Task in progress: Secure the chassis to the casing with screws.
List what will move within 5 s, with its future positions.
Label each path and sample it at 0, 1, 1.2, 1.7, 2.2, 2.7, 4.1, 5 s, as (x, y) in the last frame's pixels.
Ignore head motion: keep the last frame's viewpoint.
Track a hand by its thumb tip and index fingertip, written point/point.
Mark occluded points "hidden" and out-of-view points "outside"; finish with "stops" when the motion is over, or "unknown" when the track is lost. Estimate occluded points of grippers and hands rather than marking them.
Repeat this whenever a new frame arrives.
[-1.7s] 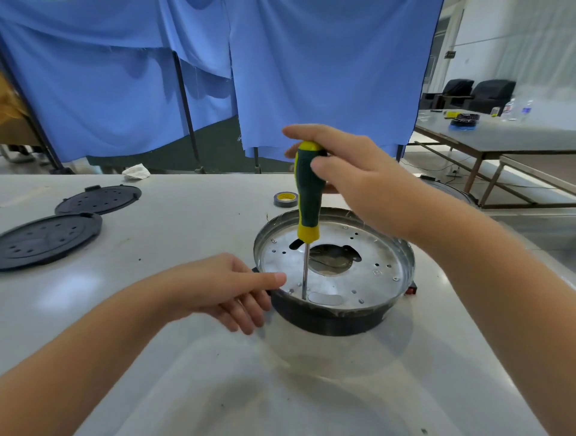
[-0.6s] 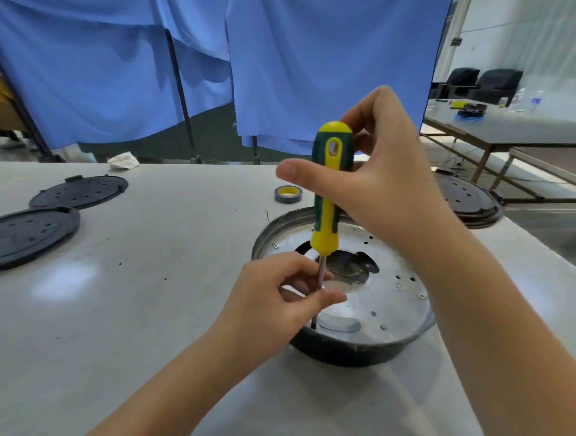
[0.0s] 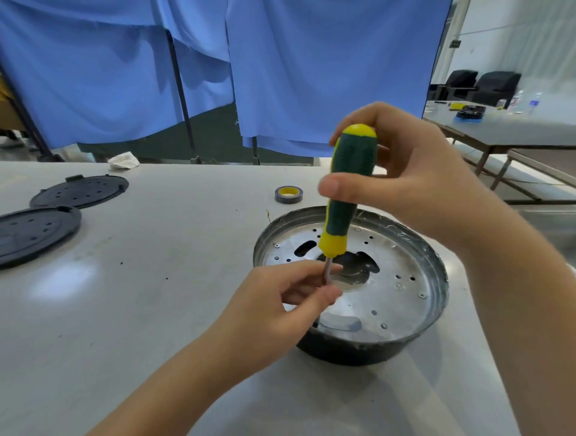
green and yellow screwdriver: (342, 209) (327, 210) (316, 207) (323, 208) (322, 205) (327, 205) (323, 207) (334, 209)
left hand: (342, 290)/(354, 267) (335, 290)/(339, 279) (321, 282)/(344, 271) (339, 292)/(336, 281) (327, 280)/(349, 264) (331, 283)/(342, 275) (337, 358)/(328, 305) (347, 350)/(323, 319)
right hand: (315, 183)/(331, 147) (289, 170)/(315, 162) (327, 208)/(291, 167) (289, 212)/(305, 194) (298, 239)/(313, 211) (327, 233)/(288, 191) (273, 212)/(319, 177) (293, 159)/(321, 191)

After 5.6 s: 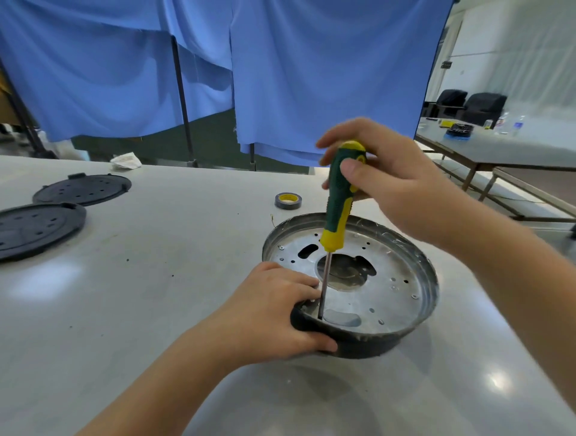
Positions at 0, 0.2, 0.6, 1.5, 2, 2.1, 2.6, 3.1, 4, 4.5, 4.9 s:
green and yellow screwdriver: (338, 211) (330, 216) (348, 222) (371, 221) (441, 190) (447, 197) (441, 247) (446, 264) (436, 251) stops
round black casing with metal chassis: (350, 283) (350, 283) (350, 283) (350, 283) (350, 283) (350, 283) (350, 283) (350, 280) (349, 223) (327, 204) (323, 225)
left hand: (348, 345)/(333, 306) (346, 349)/(333, 304) (346, 347)/(326, 312) (346, 346)/(325, 310) (337, 352)/(335, 299) (337, 351)/(336, 308) (347, 352)/(339, 316) (343, 341)/(343, 321) (320, 270)/(316, 251) (265, 210)/(282, 200) (245, 195)/(272, 207)
right hand: (342, 159)/(317, 147) (311, 169)/(302, 171) (294, 175)/(352, 170) (303, 168)/(366, 173) (459, 135)/(452, 172) (484, 166)/(470, 187) (450, 252)/(453, 252) (438, 271)/(451, 262) (432, 212)/(415, 190) (376, 227)/(381, 205) (379, 236)/(382, 209)

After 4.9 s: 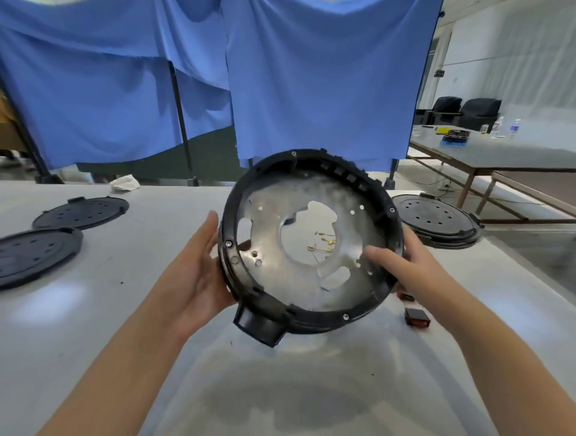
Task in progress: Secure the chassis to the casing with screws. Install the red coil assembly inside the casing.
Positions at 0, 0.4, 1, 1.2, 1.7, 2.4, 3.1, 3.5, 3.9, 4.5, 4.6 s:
round black casing with metal chassis: (311, 242) (328, 301) (310, 325) (309, 324) (310, 324) (314, 293) (312, 215) (312, 277) (301, 248) (306, 251) (296, 245)
left hand: (229, 216)/(259, 226) (259, 262)/(258, 305) (247, 279)/(238, 310) (249, 276)/(238, 307) (255, 266)/(249, 300) (250, 252)/(253, 290) (287, 254)/(270, 266) (242, 238)/(265, 257) (230, 232)/(254, 234) (261, 263)/(260, 277) (257, 260)/(259, 271)
right hand: (366, 251)/(369, 222) (385, 252)/(382, 277) (372, 254)/(366, 283) (395, 271)/(391, 273) (398, 314)/(392, 304) (394, 233)/(376, 242) (346, 259)/(348, 247) (381, 279)/(370, 263) (388, 236)/(349, 249) (393, 237)/(374, 264) (381, 266)/(381, 273)

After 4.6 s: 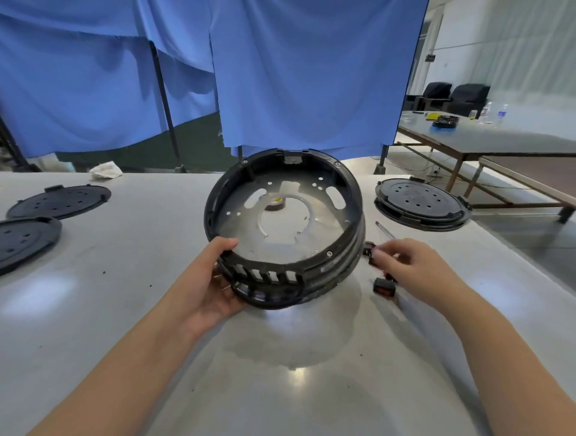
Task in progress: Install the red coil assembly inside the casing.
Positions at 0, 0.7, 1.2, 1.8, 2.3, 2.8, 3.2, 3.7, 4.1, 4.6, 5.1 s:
round black casing with metal chassis: (284, 228) (277, 234) (303, 259) (300, 264) (316, 281) (315, 294) stops
small black and red switch: (384, 288) (394, 240) (356, 230) (317, 235) (298, 259) (296, 300) (294, 308) (299, 322) (299, 324) (300, 327) (300, 332)
left hand: (244, 245)/(247, 256) (240, 243)/(243, 253) (265, 261)/(260, 272) (260, 241)/(279, 267) (256, 253)/(247, 336) (286, 306)/(255, 291) (312, 337)/(306, 293) (316, 340)/(316, 294) (319, 343)/(316, 298) (319, 342)/(317, 305) (304, 321)/(318, 307)
right hand: (370, 248)/(370, 256) (392, 239)/(381, 227) (376, 234)/(362, 211) (349, 233)/(328, 225) (318, 254)/(295, 254) (304, 291)/(293, 288) (301, 284)/(291, 299) (307, 294)/(301, 306) (305, 297)/(296, 305) (304, 300)/(294, 309) (305, 306)/(295, 307)

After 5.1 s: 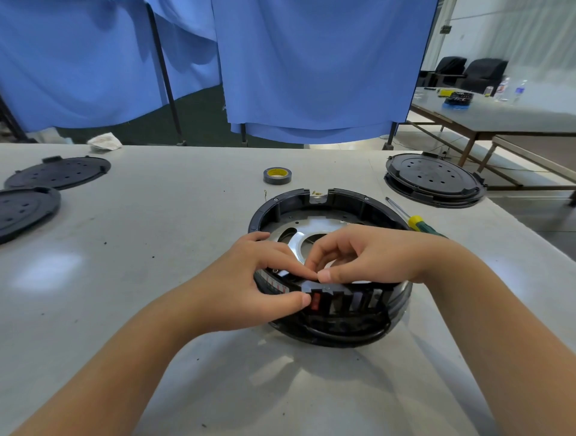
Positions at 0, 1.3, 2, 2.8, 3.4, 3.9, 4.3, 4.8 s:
small black and red switch: (316, 298) (314, 298) (318, 265) (320, 312) (320, 315) (318, 319) (320, 322) (318, 308)
left hand: (314, 293)/(329, 278) (311, 301)/(320, 272) (326, 285)/(320, 273) (301, 259)/(312, 274) (300, 274)/(320, 286) (301, 274)/(323, 286) stops
right hand: (314, 278)/(304, 280) (310, 277)/(304, 274) (319, 248)/(302, 245) (312, 331)/(312, 287) (313, 329)/(314, 290) (311, 334)/(312, 292) (315, 335)/(315, 301) (315, 323)/(316, 291)

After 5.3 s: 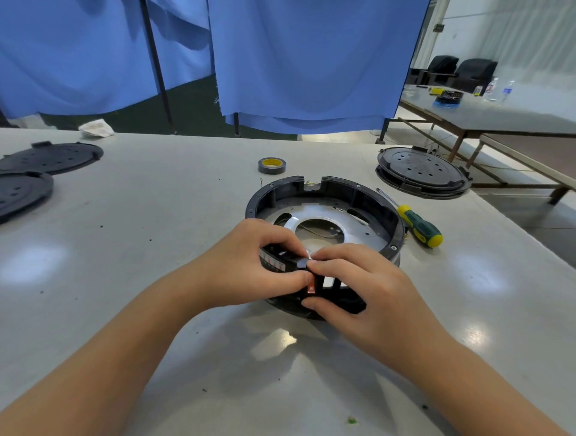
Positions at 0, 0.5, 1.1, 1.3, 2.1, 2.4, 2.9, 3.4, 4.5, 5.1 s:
round black casing with metal chassis: (324, 248) (324, 247) (323, 247) (323, 247) (321, 247) (321, 247) (301, 218) (296, 231) stops
small black and red switch: (312, 284) (313, 281) (310, 282) (310, 283) (309, 281) (307, 282) (285, 258) (280, 260) (285, 259) (284, 256)
small black and red switch: hidden hidden hidden hidden hidden hidden (395, 232) (395, 232) (388, 188) (305, 232)
left hand: (312, 275)/(314, 265) (313, 273)/(313, 261) (310, 273)/(311, 263) (310, 275)/(311, 264) (308, 270)/(313, 261) (308, 270)/(313, 263) (281, 251)/(290, 242) (280, 253)/(283, 241) (299, 255)/(297, 241) (291, 222)/(300, 225)
right hand: (308, 297)/(308, 263) (302, 288)/(316, 274) (302, 297)/(308, 271) (302, 294)/(311, 274) (301, 285)/(316, 270) (303, 277)/(320, 271) (283, 254)/(296, 247) (282, 251)/(282, 242) (380, 189)/(379, 177) (296, 248)/(301, 204)

